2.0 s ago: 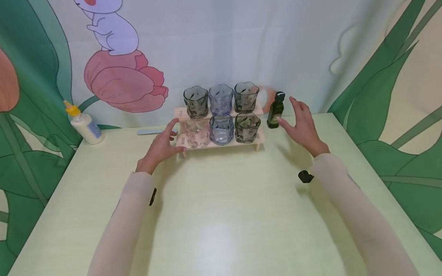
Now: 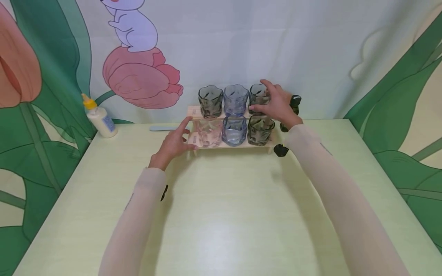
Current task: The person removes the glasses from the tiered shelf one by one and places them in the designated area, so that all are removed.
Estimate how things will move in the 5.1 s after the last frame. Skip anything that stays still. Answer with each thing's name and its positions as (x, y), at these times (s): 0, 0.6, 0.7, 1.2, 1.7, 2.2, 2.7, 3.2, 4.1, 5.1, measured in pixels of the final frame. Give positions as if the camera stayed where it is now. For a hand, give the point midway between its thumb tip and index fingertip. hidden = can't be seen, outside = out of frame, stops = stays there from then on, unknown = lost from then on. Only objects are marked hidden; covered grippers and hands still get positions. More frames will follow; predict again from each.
smoky gray glass: (260, 98) (259, 98) (259, 98) (260, 99) (263, 100) (269, 99) (278, 101) (289, 108) (297, 131) (293, 147)
right hand: (253, 97) (252, 97) (252, 97) (252, 97) (256, 98) (262, 97) (272, 99) (282, 105) (289, 126) (287, 141)

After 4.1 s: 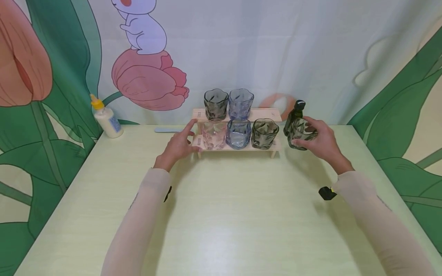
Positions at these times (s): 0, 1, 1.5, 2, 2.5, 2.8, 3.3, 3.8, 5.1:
smoky gray glass: (302, 134) (298, 149) (296, 150) (291, 152) stops
right hand: (293, 130) (290, 144) (290, 144) (291, 123) (263, 102) (249, 100) (236, 100) stops

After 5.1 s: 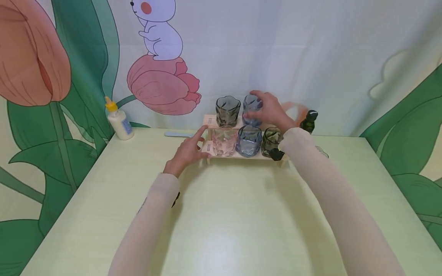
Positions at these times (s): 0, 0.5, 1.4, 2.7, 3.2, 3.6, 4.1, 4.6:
pale blue glass: (253, 110) (265, 107) (301, 113) (340, 137) (341, 147) (337, 154) (332, 157) (331, 157)
right hand: (245, 107) (256, 103) (290, 108) (326, 129) (327, 138) (323, 145) (320, 150) (319, 150)

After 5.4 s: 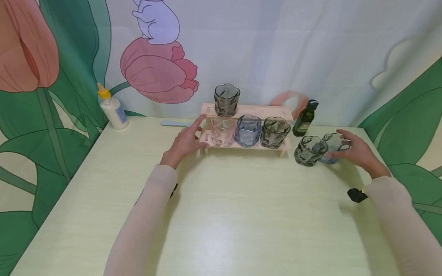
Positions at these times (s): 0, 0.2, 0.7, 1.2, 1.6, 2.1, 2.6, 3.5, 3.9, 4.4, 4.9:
smoky gray glass: (227, 100) (227, 100) (227, 100) (227, 100) (227, 100) (227, 100) (226, 101) (224, 102) (226, 99) (247, 93) (281, 96)
right hand: (322, 141) (326, 139) (322, 119) (288, 101) (257, 96) (235, 98) (222, 99) (219, 99) (221, 97) (241, 91) (273, 93)

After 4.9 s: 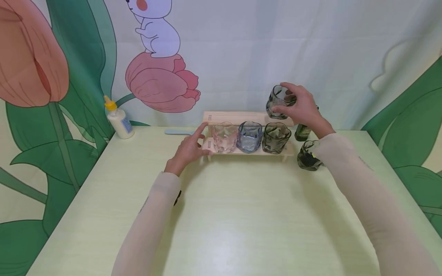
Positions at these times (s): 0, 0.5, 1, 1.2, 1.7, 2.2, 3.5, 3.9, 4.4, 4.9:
smoky gray glass: (280, 102) (310, 108) (338, 115) (348, 117) (363, 126) (363, 140) (359, 154) stops
right hand: (272, 99) (299, 104) (327, 109) (336, 111) (350, 118) (349, 132) (345, 146) (346, 145) (348, 135) (334, 125)

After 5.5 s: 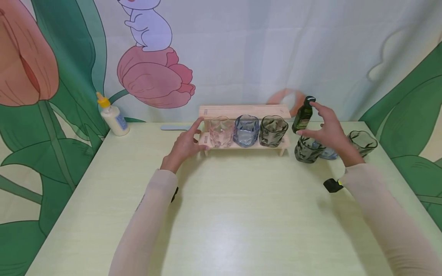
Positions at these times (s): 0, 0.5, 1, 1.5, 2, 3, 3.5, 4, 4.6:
smoky gray glass: (273, 131) (273, 131) (273, 131) (273, 131) (272, 131) (271, 131) (274, 132) (283, 136) (298, 148)
right hand: (298, 118) (282, 122) (271, 125) (266, 128) (264, 127) (264, 128) (267, 128) (275, 132) (288, 142)

